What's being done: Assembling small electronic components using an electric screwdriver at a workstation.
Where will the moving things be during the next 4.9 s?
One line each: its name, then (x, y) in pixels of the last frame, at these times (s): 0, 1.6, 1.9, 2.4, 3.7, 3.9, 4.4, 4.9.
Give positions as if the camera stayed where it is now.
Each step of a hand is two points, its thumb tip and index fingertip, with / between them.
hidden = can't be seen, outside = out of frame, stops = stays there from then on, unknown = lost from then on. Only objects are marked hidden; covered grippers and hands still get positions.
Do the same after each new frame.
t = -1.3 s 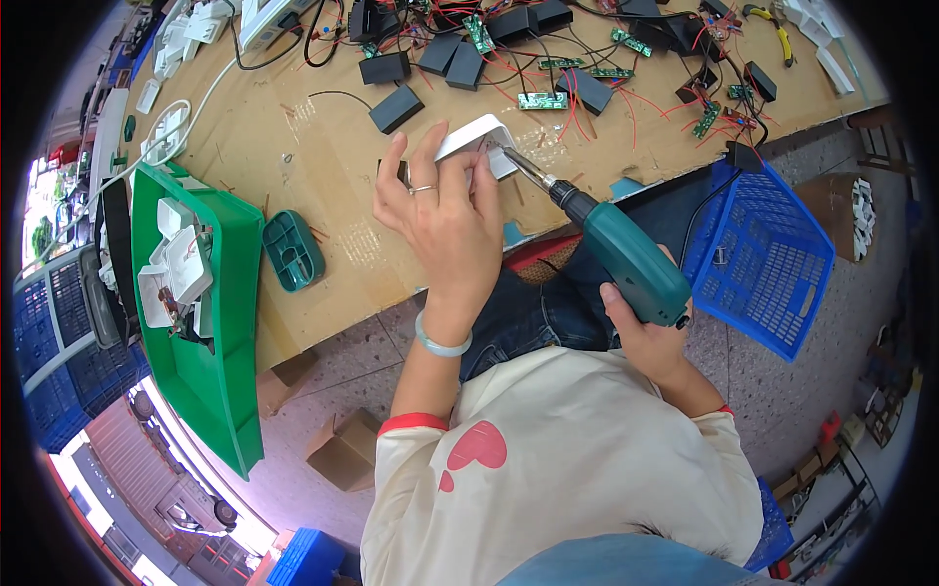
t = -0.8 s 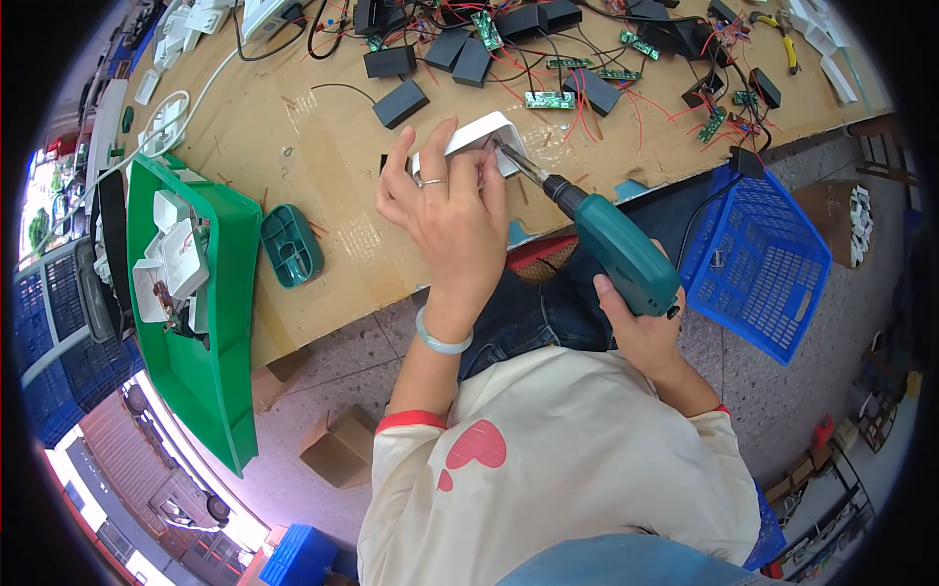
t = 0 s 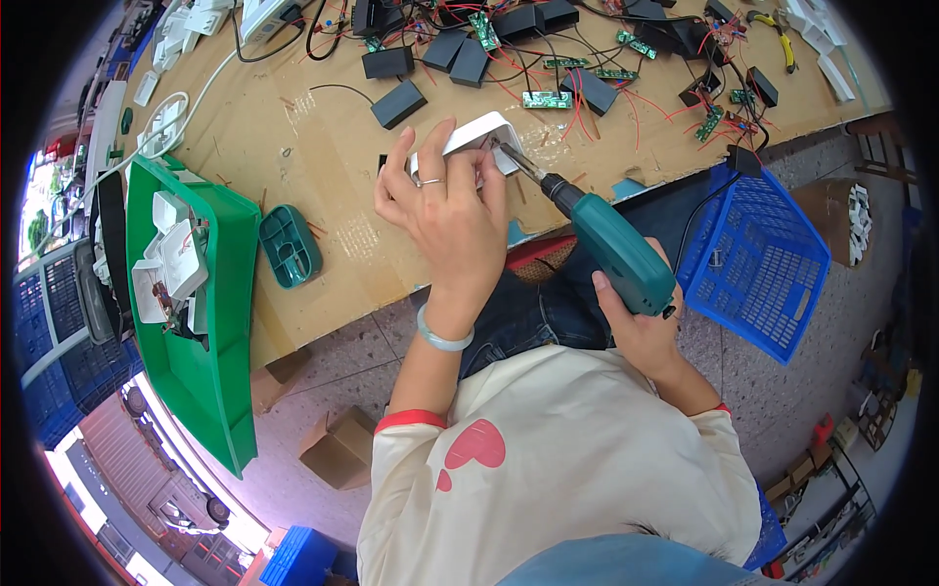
teal soldering gun: (616, 248) (675, 258) (672, 258) (677, 259) (624, 259) (624, 257) (623, 251) (622, 246)
right hand: (594, 280)/(604, 257) (631, 291)/(642, 271) (629, 292)/(641, 270) (636, 289)/(645, 266) (596, 290)/(607, 266) (596, 287)/(604, 264) unknown

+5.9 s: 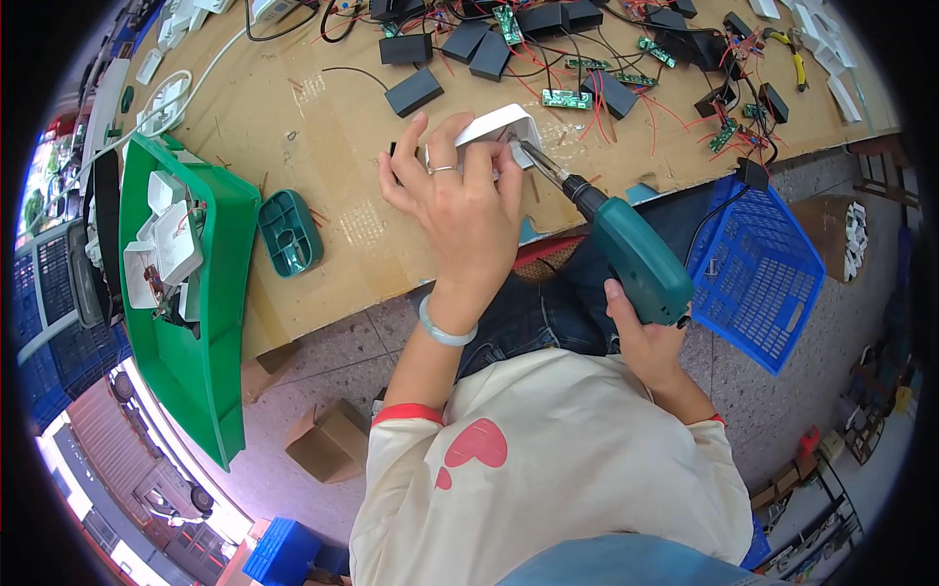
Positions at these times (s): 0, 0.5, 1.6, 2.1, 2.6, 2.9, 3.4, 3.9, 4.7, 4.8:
teal soldering gun: (636, 254) (641, 257) hidden (634, 250) (636, 252) (637, 252) (635, 252) (663, 265) (701, 258) (702, 259)

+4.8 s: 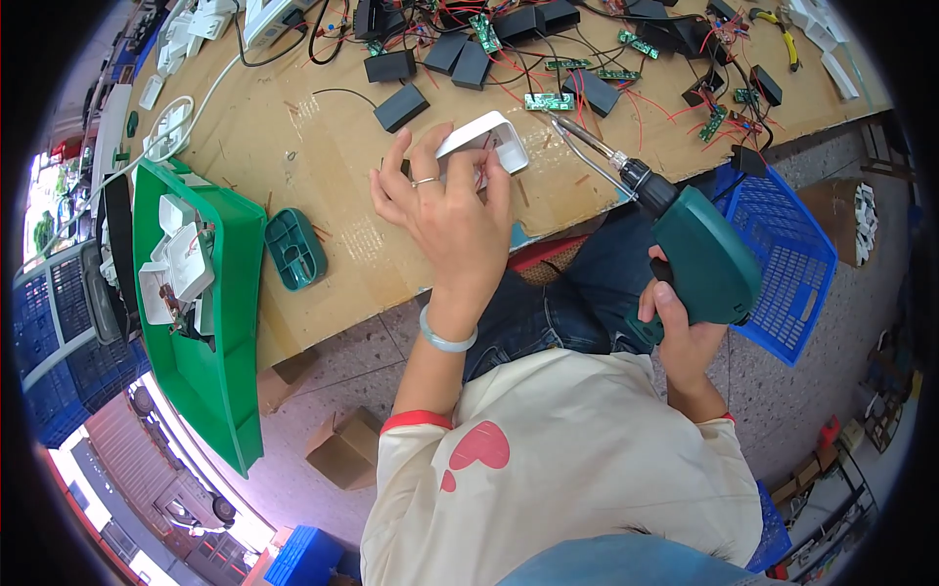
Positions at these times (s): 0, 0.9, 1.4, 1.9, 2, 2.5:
teal soldering gun: (698, 252) (633, 247) (634, 241) (637, 245) (637, 247) (649, 251)
right hand: (657, 288)/(667, 238) (604, 285)/(611, 261) (604, 280)/(612, 251) (606, 283)/(614, 258) (607, 285)/(615, 259) (612, 288)/(622, 260)

